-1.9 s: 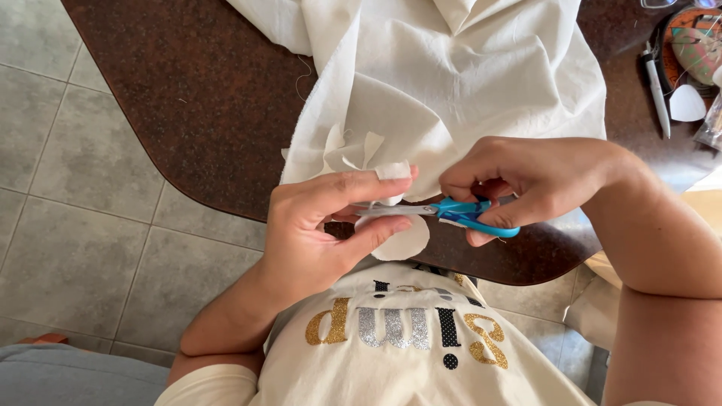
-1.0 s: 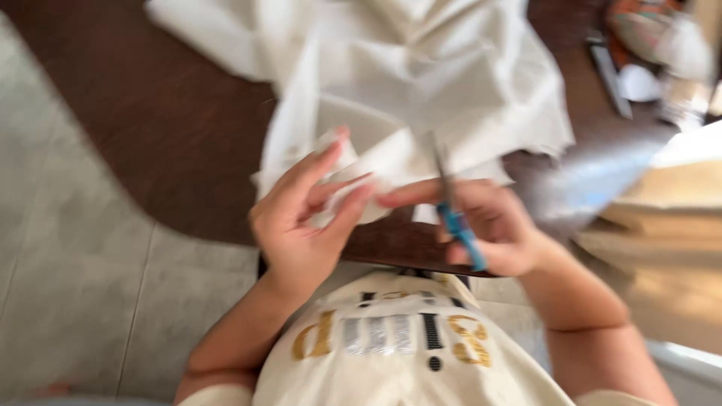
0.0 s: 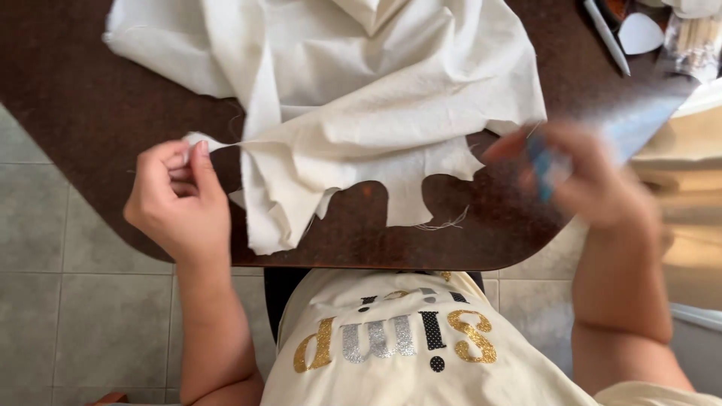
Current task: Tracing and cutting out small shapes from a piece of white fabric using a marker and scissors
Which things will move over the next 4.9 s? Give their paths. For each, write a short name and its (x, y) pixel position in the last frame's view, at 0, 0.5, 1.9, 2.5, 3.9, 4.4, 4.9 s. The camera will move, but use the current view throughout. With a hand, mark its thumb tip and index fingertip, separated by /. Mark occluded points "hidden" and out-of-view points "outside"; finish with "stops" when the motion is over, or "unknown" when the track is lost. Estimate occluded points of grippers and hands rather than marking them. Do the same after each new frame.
blue-handled scissors: (539, 164) (432, 226) (500, 257) (499, 257) (487, 259) (489, 258) (494, 256)
large white fabric sheet: (355, 96) (360, 89) (389, 96) (402, 99) (402, 106) stops
left hand: (199, 143)/(191, 153) (342, 174)/(312, 184) (486, 208)/(487, 177) (495, 203)/(497, 153) (490, 211)/(493, 157) (492, 219)/(497, 162) (494, 228)/(501, 173)
right hand: (522, 164)/(507, 151) (425, 254)/(445, 235) (498, 286)/(469, 269) (498, 280)/(483, 281) (480, 282)/(489, 288) (484, 284)/(484, 289) (492, 282)/(484, 285)

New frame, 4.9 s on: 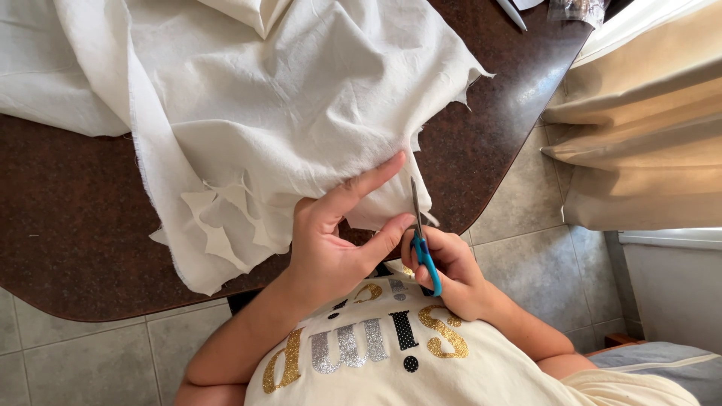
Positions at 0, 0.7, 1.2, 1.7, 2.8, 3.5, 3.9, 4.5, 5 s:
blue-handled scissors: (421, 241) (421, 240) (416, 241) (416, 243) (410, 242) (410, 246) (379, 245) (361, 246) (356, 242)
large white fabric sheet: (276, 113) (278, 114) (274, 115) (273, 122) (265, 123) (255, 126) (229, 126) (219, 138) (220, 140)
left hand: (408, 216)/(397, 160) (410, 220)/(401, 163) (399, 208)/(394, 175) (399, 215)/(389, 170) (386, 225)/(381, 171) (360, 238)/(369, 173) (322, 226)/(310, 202) (306, 232)/(284, 190) (315, 238)/(293, 190)
right hand: (419, 269)/(421, 271) (417, 271)/(421, 269) (412, 273)/(423, 272) (414, 272)/(418, 268) (410, 276)/(419, 271) (415, 277)/(432, 270) (387, 276)/(411, 263) (370, 278)/(393, 264) (366, 274)/(392, 257)

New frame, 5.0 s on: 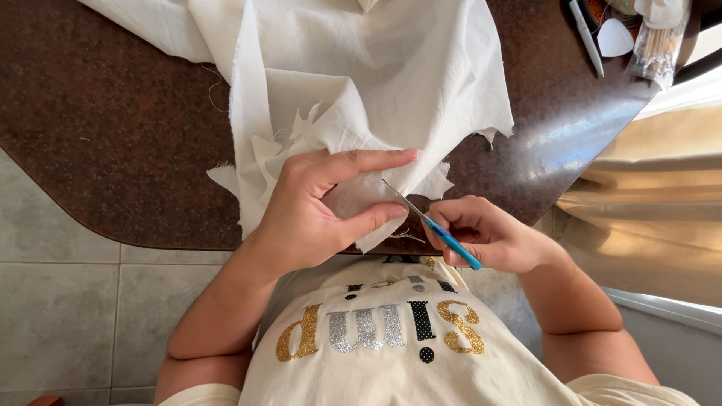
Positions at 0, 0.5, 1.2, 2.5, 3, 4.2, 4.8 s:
blue-handled scissors: (433, 226) (433, 224) (433, 225) (424, 219) (434, 196) (392, 197) (399, 199)
large white fabric sheet: (352, 90) (351, 91) (348, 88) (343, 92) (337, 72) (318, 76) (307, 80)
left hand: (407, 210)/(409, 157) (406, 213)/(410, 161) (388, 209)/(389, 180) (386, 228)/(400, 185) (352, 241)/(365, 156) (328, 201)/(291, 167) (324, 215)/(284, 174)
right hand: (445, 257)/(461, 249) (445, 254)/(463, 245) (441, 255)/(457, 247) (435, 248)/(463, 226) (457, 223)/(467, 207) (411, 231)/(425, 216) (419, 232)/(443, 206)

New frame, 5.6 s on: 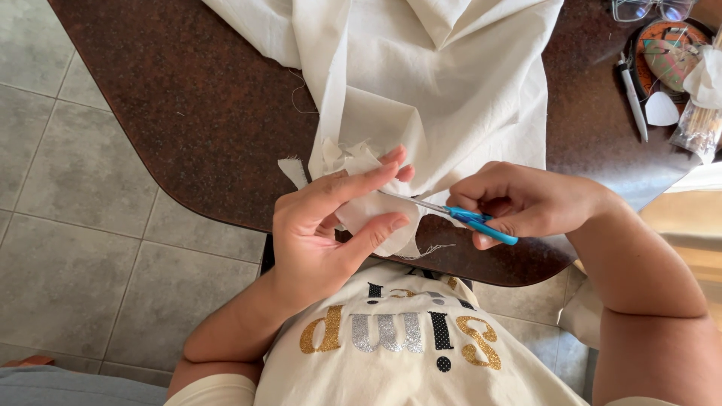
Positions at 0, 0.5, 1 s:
blue-handled scissors: (453, 212) (447, 213) (436, 213)
left hand: (405, 220)/(395, 171) (389, 214)/(386, 189) (387, 220)/(378, 193)
right hand: (472, 243)/(498, 216) (471, 242)/(495, 215) (461, 233)/(492, 203)

